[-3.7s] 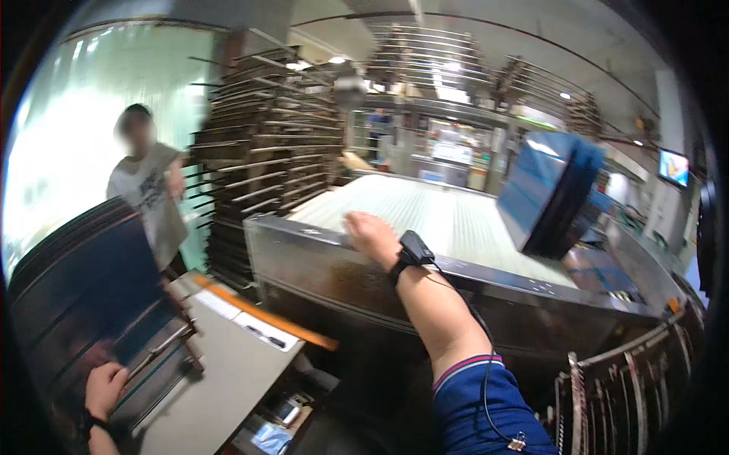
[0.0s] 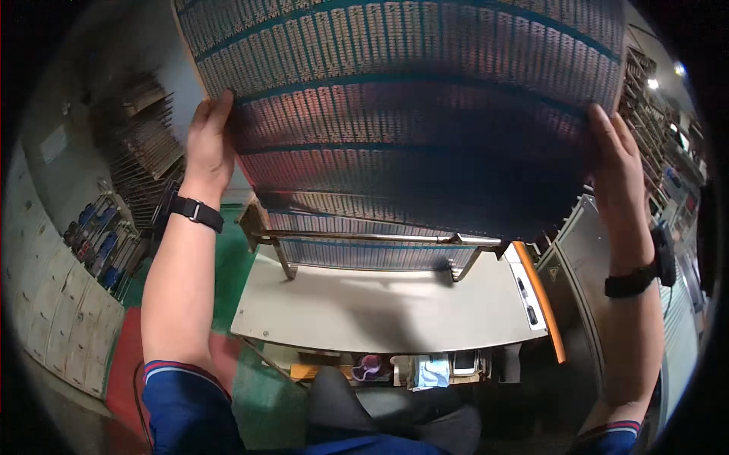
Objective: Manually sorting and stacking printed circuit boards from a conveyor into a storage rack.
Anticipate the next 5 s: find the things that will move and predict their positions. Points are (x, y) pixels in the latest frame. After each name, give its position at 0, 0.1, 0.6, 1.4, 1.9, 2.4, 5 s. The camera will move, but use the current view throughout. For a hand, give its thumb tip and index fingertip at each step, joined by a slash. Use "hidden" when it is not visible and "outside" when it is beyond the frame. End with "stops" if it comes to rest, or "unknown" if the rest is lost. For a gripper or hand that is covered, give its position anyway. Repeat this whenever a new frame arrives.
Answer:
large blue striped circuit board: (410, 102) (409, 107) (397, 119) (395, 134) (384, 145) (394, 150) (394, 150)
left hand: (225, 93)/(233, 86) (229, 98)/(235, 91) (231, 103)/(239, 103) (251, 105)/(246, 105) (245, 129)/(245, 131) (217, 102)/(204, 84) unknown
right hand: (599, 111)/(583, 99) (581, 107)/(565, 98) (544, 94)/(533, 89) (553, 122)/(540, 118) (526, 124)/(517, 122) (535, 172)/(535, 170) unknown

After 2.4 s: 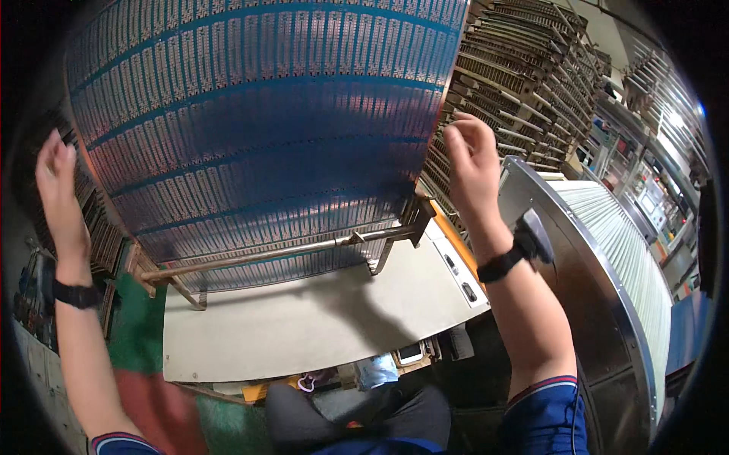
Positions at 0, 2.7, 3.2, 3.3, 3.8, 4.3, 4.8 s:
large blue striped circuit board: hidden hidden (692, 197) (674, 177) (242, 79) (240, 108) (260, 117)

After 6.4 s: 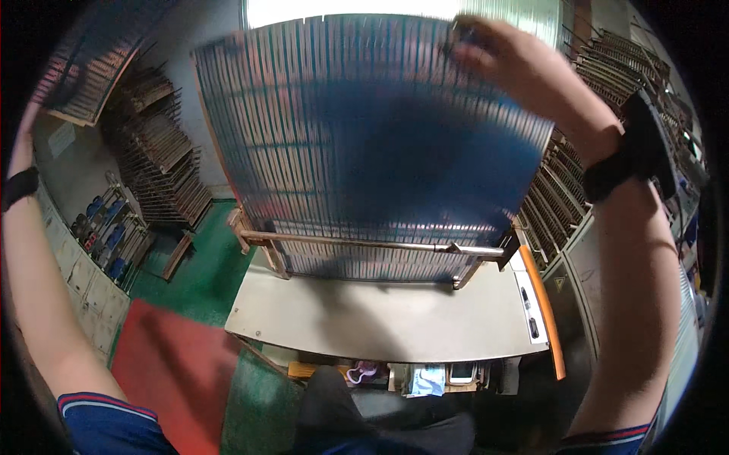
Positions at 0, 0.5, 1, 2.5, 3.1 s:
large blue striped circuit board: hidden (164, 13) outside (375, 25) (391, 63)
right hand: (459, 55)/(459, 35) (452, 135)/(458, 79) unknown

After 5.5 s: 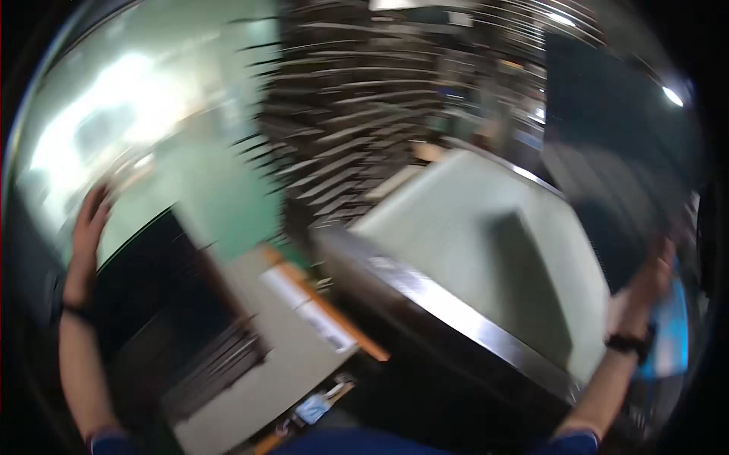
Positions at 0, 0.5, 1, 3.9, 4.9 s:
large blue striped circuit board: (615, 159) (67, 220) (58, 242) hidden hidden
small blue patterned circuit board: hidden hidden hidden (626, 262) (487, 272)
right hand: (653, 255)/(657, 239) (326, 52)/(320, 28) (137, 114)/(143, 104) (625, 293)/(621, 295) (594, 358)/(588, 349)

